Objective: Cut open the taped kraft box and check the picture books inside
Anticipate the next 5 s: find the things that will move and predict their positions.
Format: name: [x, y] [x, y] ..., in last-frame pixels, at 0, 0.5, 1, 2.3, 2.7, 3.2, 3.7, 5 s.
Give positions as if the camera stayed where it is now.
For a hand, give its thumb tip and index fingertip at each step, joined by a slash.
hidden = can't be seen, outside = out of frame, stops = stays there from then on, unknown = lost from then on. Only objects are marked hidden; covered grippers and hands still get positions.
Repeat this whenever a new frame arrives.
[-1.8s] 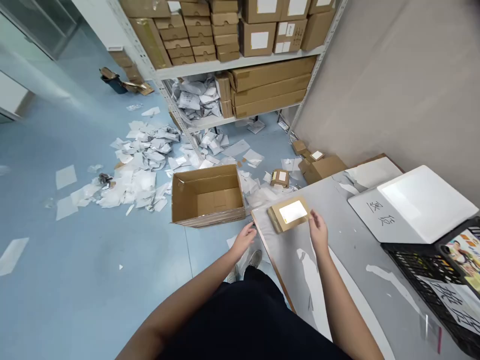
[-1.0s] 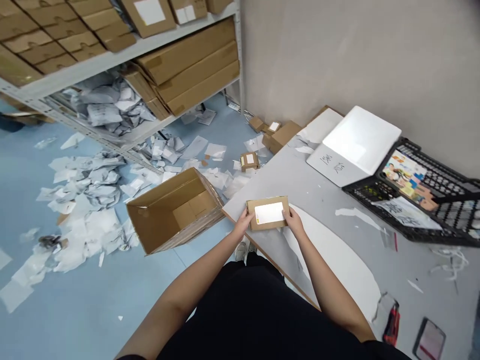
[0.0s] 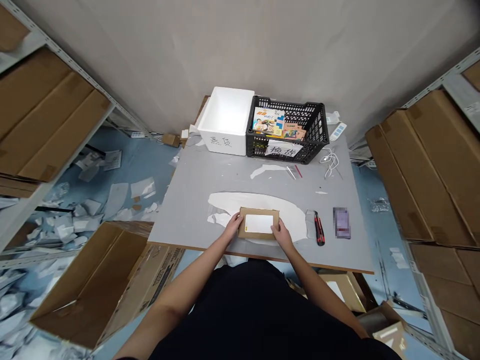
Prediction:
small taped kraft box: [259, 224] [261, 219] [261, 221] [265, 218] [266, 212] [266, 217] [264, 219] [278, 224]
left hand: [243, 215]/[243, 213] [243, 210]/[243, 209] [245, 212]/[243, 208] [247, 211]/[247, 210] [245, 207]/[246, 206] [244, 206]/[247, 207] [244, 218]/[245, 216] [260, 224]/[258, 220]
right hand: [272, 226]/[277, 217] [278, 216]/[278, 211] [280, 218]/[281, 212] [284, 218]/[283, 214] [289, 216]/[286, 213] [288, 216]/[287, 210] [280, 229]/[272, 223] [301, 222]/[297, 219]

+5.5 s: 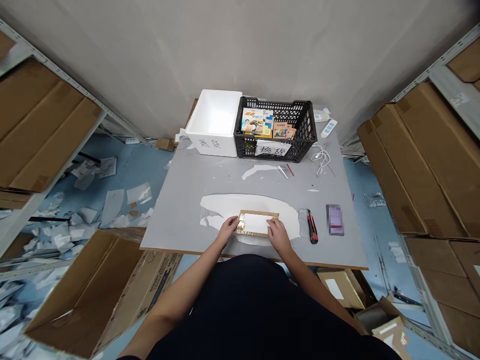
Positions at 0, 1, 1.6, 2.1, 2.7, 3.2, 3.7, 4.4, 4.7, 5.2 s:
red and black utility knife: [312, 227] [312, 227] [312, 227] [312, 227] [312, 227] [313, 225] [312, 232] [274, 226] [262, 223] [255, 218]
left hand: [239, 220]/[240, 218] [239, 222]/[239, 216] [244, 227]/[243, 220] [240, 224]/[238, 214] [240, 224]/[239, 219] [243, 226]/[238, 220] [242, 228]/[239, 225] [240, 228]/[238, 223] [241, 234]/[240, 224] [249, 239]/[253, 228]
right hand: [269, 228]/[264, 221] [264, 228]/[258, 222] [278, 227]/[277, 218] [272, 223]/[275, 215] [284, 231]/[285, 223] [312, 232]/[317, 228] [306, 232]/[311, 234] [275, 235]/[274, 222] [267, 230]/[258, 219] [258, 223]/[248, 217]

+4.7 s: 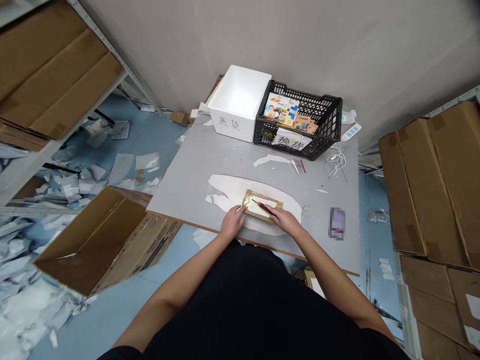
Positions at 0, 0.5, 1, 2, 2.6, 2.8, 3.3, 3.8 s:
left hand: [245, 216]/[246, 207] [252, 223]/[258, 213] stops
right hand: [272, 217]/[265, 205] [264, 209]/[255, 202] [265, 209]/[255, 202] [269, 210]/[258, 203] stops

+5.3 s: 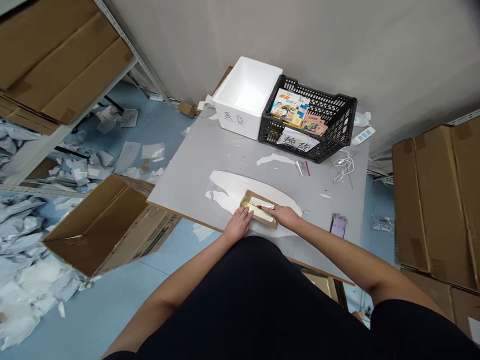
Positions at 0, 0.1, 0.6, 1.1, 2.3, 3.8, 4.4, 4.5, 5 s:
small taped kraft box: [259, 209] [260, 208] [260, 209] [262, 210] [263, 212] [269, 209] stops
red and black utility knife: [269, 209] [271, 209] [286, 219] [294, 223] [292, 227] [296, 228] [295, 228] [295, 228] [295, 234]
left hand: [247, 223]/[254, 212] [247, 223]/[254, 212] [247, 222]/[254, 212] [248, 222]/[255, 212] [250, 220]/[256, 213] [257, 220]/[268, 199] stops
right hand: [276, 214]/[263, 207] [279, 214]/[265, 208] [295, 224]/[279, 215] [307, 230]/[289, 220] [300, 234]/[286, 224] [297, 235]/[297, 221] [296, 237]/[296, 222] [296, 237]/[295, 223] [295, 244]/[295, 230]

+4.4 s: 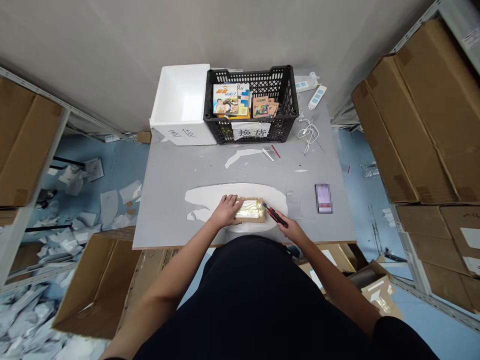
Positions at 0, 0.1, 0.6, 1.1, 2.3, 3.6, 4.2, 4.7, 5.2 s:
red and black utility knife: [277, 217] [276, 217] [279, 223] [279, 227] [278, 217] [277, 227] [275, 231] [276, 232] [275, 225]
right hand: [279, 226]/[276, 211] [279, 226]/[276, 212] [282, 233]/[279, 218] [279, 236]/[278, 221] [281, 224]/[278, 212] [277, 233]/[277, 220] [276, 238]/[277, 224] [277, 239]/[277, 226] [276, 228]/[278, 217]

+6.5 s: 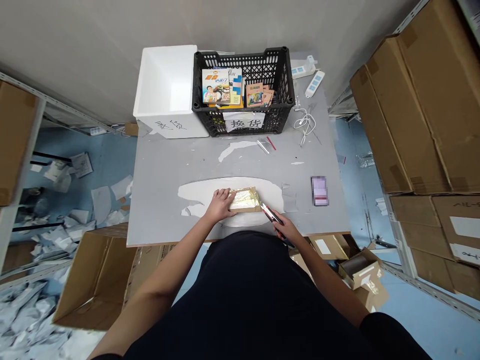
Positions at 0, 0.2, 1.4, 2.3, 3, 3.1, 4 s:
small taped kraft box: [243, 200] [243, 200] [243, 203] [249, 207] stops
red and black utility knife: [272, 217] [273, 220] [267, 191] [280, 201] [277, 213] [276, 213] [278, 217]
left hand: [235, 213]/[236, 193] [235, 213]/[237, 193] [232, 202]/[229, 190] [239, 222]/[244, 198] stops
right hand: [273, 224]/[271, 210] [272, 224]/[271, 211] [266, 193]/[267, 189] [279, 209]/[281, 197] [279, 221]/[276, 207] [279, 221]/[275, 207] [280, 225]/[274, 211]

